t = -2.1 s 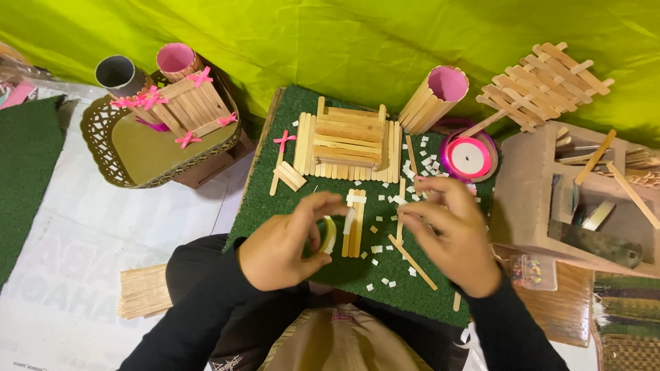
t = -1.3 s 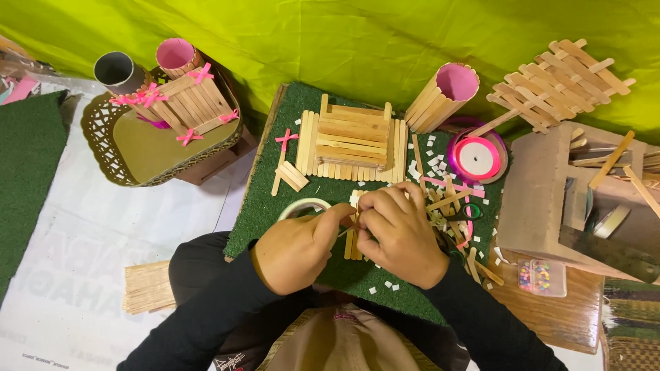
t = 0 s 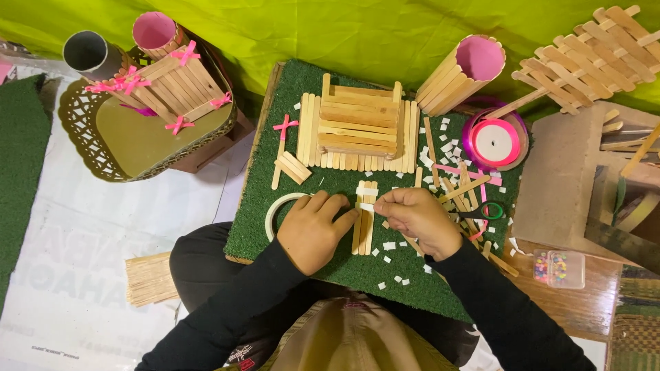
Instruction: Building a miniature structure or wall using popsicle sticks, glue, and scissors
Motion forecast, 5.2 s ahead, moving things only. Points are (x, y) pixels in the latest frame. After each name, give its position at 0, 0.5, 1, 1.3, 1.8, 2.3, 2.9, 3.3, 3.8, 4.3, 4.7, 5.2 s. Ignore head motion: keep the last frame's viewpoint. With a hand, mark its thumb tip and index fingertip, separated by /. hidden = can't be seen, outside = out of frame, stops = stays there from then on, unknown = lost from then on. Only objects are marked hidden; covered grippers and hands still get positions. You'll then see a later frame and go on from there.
left hand: (343, 220)/(356, 213) (343, 227)/(350, 214) (346, 221)/(353, 213) (346, 218)/(355, 211) (345, 220)/(356, 212) (344, 221)/(354, 213) (346, 218)/(351, 215) (344, 219)/(350, 215) (349, 224)/(353, 210) (357, 229)/(353, 217) (359, 233)/(354, 219) (365, 236)/(353, 208)
right hand: (382, 207)/(377, 210) (381, 207)/(376, 211) (380, 208)/(377, 213) (381, 208)/(378, 211) (380, 209)/(378, 211) (376, 209)/(379, 211) (374, 210)/(391, 217) (379, 230)/(382, 229) (374, 233)/(376, 229) (383, 181)/(379, 176) (375, 184)/(377, 179) (378, 181)/(374, 182)

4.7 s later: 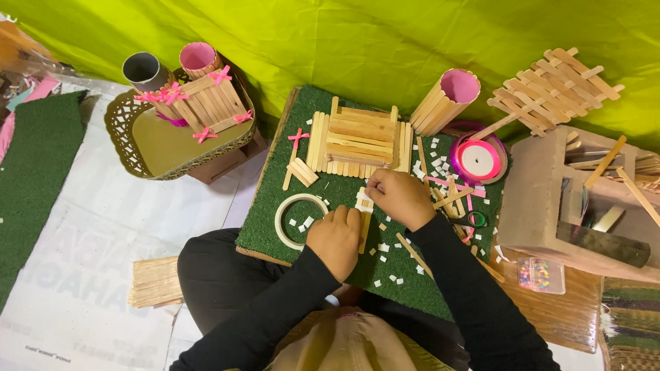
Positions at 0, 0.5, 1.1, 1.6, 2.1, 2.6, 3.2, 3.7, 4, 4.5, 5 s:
taped popsicle stick panel: (363, 220) (362, 218) (375, 203) (361, 190) (239, 192) (272, 187) (350, 202) (348, 198) (348, 198) (347, 199) (359, 193)
short popsicle stick panel: (302, 172) (302, 172) (302, 172) (302, 172) (311, 165) (320, 158) (357, 179) (356, 182) (354, 183) (390, 206) (387, 204)
small white tape strip: (364, 208) (365, 208) (378, 197) (363, 183) (236, 186) (271, 178) hidden hidden hidden (348, 190) (358, 196)
left hand: (356, 236)/(352, 221) (361, 236)/(352, 208) (379, 208)/(379, 188) (366, 193)/(366, 174) (245, 193)/(237, 178) (278, 188)/(273, 170) (356, 208)/(356, 184) (351, 207)/(353, 184) (352, 207)/(353, 185) (348, 206)/(351, 185) (356, 215)/(359, 191)
right hand: (372, 193)/(373, 190) (374, 187)/(371, 188) (392, 177)/(396, 166) (393, 165)/(396, 159) (294, 172)/(298, 152) (312, 158)/(319, 144) (365, 167)/(363, 156) (363, 169)/(361, 159) (360, 170)/(358, 157) (395, 201)/(391, 189) (360, 196)/(371, 206)

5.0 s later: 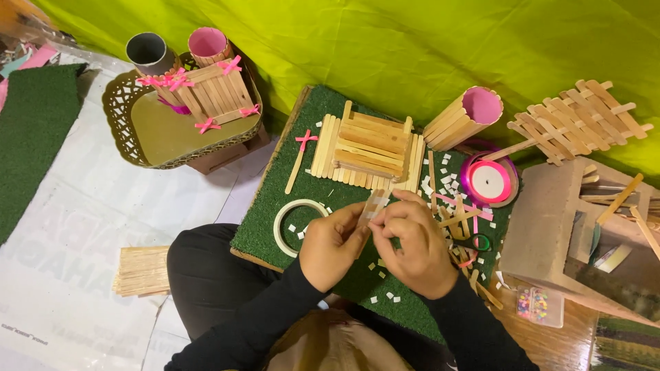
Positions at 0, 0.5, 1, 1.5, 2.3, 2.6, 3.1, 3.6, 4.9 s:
taped popsicle stick panel: (371, 212) (370, 214) (356, 215) (350, 214) (377, 235) (378, 235) (375, 233) (375, 234) (403, 218)
short popsicle stick panel: (398, 223) (396, 222) (395, 221) (399, 224) (385, 214) (386, 214) (383, 214) (383, 213) (386, 203)
small white tape strip: (370, 215) (363, 212) (356, 208) (352, 202) hidden hidden hidden hidden hidden
left hand: (365, 233)/(370, 207) (360, 231)/(371, 207) (349, 222)/(359, 200) (352, 219)/(356, 196) (377, 239)/(384, 215) (379, 236)/(384, 217) (381, 234)/(385, 216) (382, 233)/(384, 220) (395, 220)/(374, 173)
right hand: (373, 217)/(385, 231) (370, 220)/(386, 241) (420, 200)/(433, 200) (396, 226)/(403, 210) (391, 202)/(392, 194) (391, 201)/(394, 191) (391, 204)/(395, 184) (391, 205)/(393, 192) (408, 216)/(403, 222)

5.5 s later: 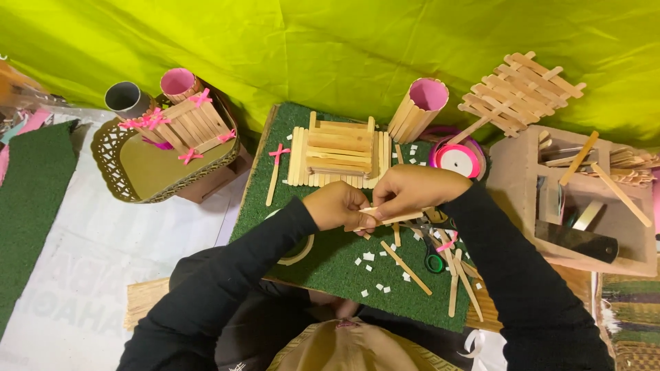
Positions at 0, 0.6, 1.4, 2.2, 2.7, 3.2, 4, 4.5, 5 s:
taped popsicle stick panel: (390, 215) (373, 178) (387, 167) (371, 169) (369, 176) (370, 188) (394, 208) stops
short popsicle stick panel: (372, 214) (361, 193) (377, 188) (359, 187) (357, 193) (356, 202) (373, 223) stops
green-handled scissors: (430, 239) (430, 239) (430, 239) (430, 239) (433, 245) (433, 226) (406, 242) stops
left hand: (371, 226)/(368, 224) (364, 186)/(364, 189) (379, 183)/(378, 185) (360, 183)/(362, 184) (358, 188)/(360, 188) (357, 201)/(360, 201) (376, 223)/(379, 221) stops
right hand: (379, 216)/(391, 221) (378, 179)/(386, 158) (361, 199)/(376, 174) (456, 234)/(455, 228) (441, 264)/(438, 223) (448, 250)/(444, 221) (412, 276)/(399, 243) stops

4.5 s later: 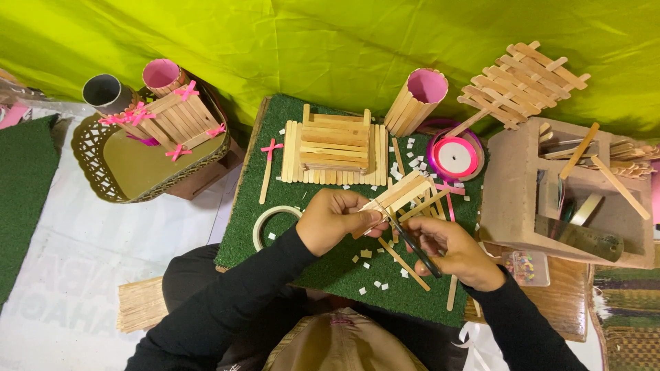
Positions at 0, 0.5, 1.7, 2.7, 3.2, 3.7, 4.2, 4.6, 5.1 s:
taped popsicle stick panel: (392, 202) (391, 203) (387, 208) (418, 232) stops
short popsicle stick panel: (370, 217) (370, 218) (370, 223) (405, 245) stops
green-handled scissors: (405, 237) (405, 239) (403, 240) (441, 252) (446, 252) (442, 252) (437, 252) (442, 253) (434, 250)
left hand: (376, 216)/(378, 215) (376, 218)/(378, 217) (377, 221)/(379, 220) (414, 245)/(414, 243) stops
right hand: (413, 272)/(397, 232) (411, 272)/(398, 232) (404, 271)/(400, 247) (431, 285)/(427, 267) (431, 281)/(430, 268) (433, 285)/(428, 264) (428, 286)/(428, 268) (433, 286)/(431, 270) (428, 283)/(428, 266)

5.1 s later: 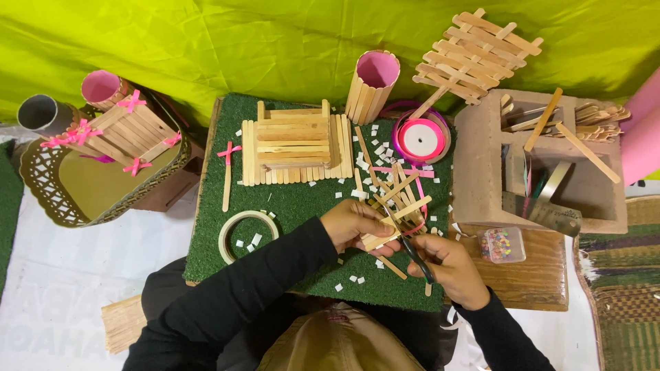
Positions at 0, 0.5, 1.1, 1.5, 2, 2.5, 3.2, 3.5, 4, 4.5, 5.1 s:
taped popsicle stick panel: (389, 227) (368, 230) (322, 210) (328, 213) (323, 196) (323, 183) (308, 206) (322, 198) (309, 203) (308, 218) (305, 220)
short popsicle stick panel: (378, 235) (366, 234) (316, 210) (322, 222) (321, 209) (320, 203) (309, 233) (309, 233) (309, 233) hidden hidden
left hand: (388, 233)/(394, 233) (375, 229)/(382, 227) (330, 214)/(331, 214) (337, 229)/(336, 215) (315, 205)/(329, 183) (308, 194)/(314, 177) (305, 210)/(301, 167) (323, 212)/(308, 172) (314, 213)/(309, 190) (318, 223)/(300, 187) (309, 226)/(292, 187)
right hand: (407, 273)/(407, 256) (410, 270)/(420, 239) (430, 254)/(425, 228) (339, 226)/(336, 202) (335, 210)/(339, 187) (337, 207)/(345, 171) (330, 213)/(326, 193) (335, 206)/(347, 193) (324, 220)/(334, 208) (308, 211)/(312, 219) (315, 215)/(326, 231)

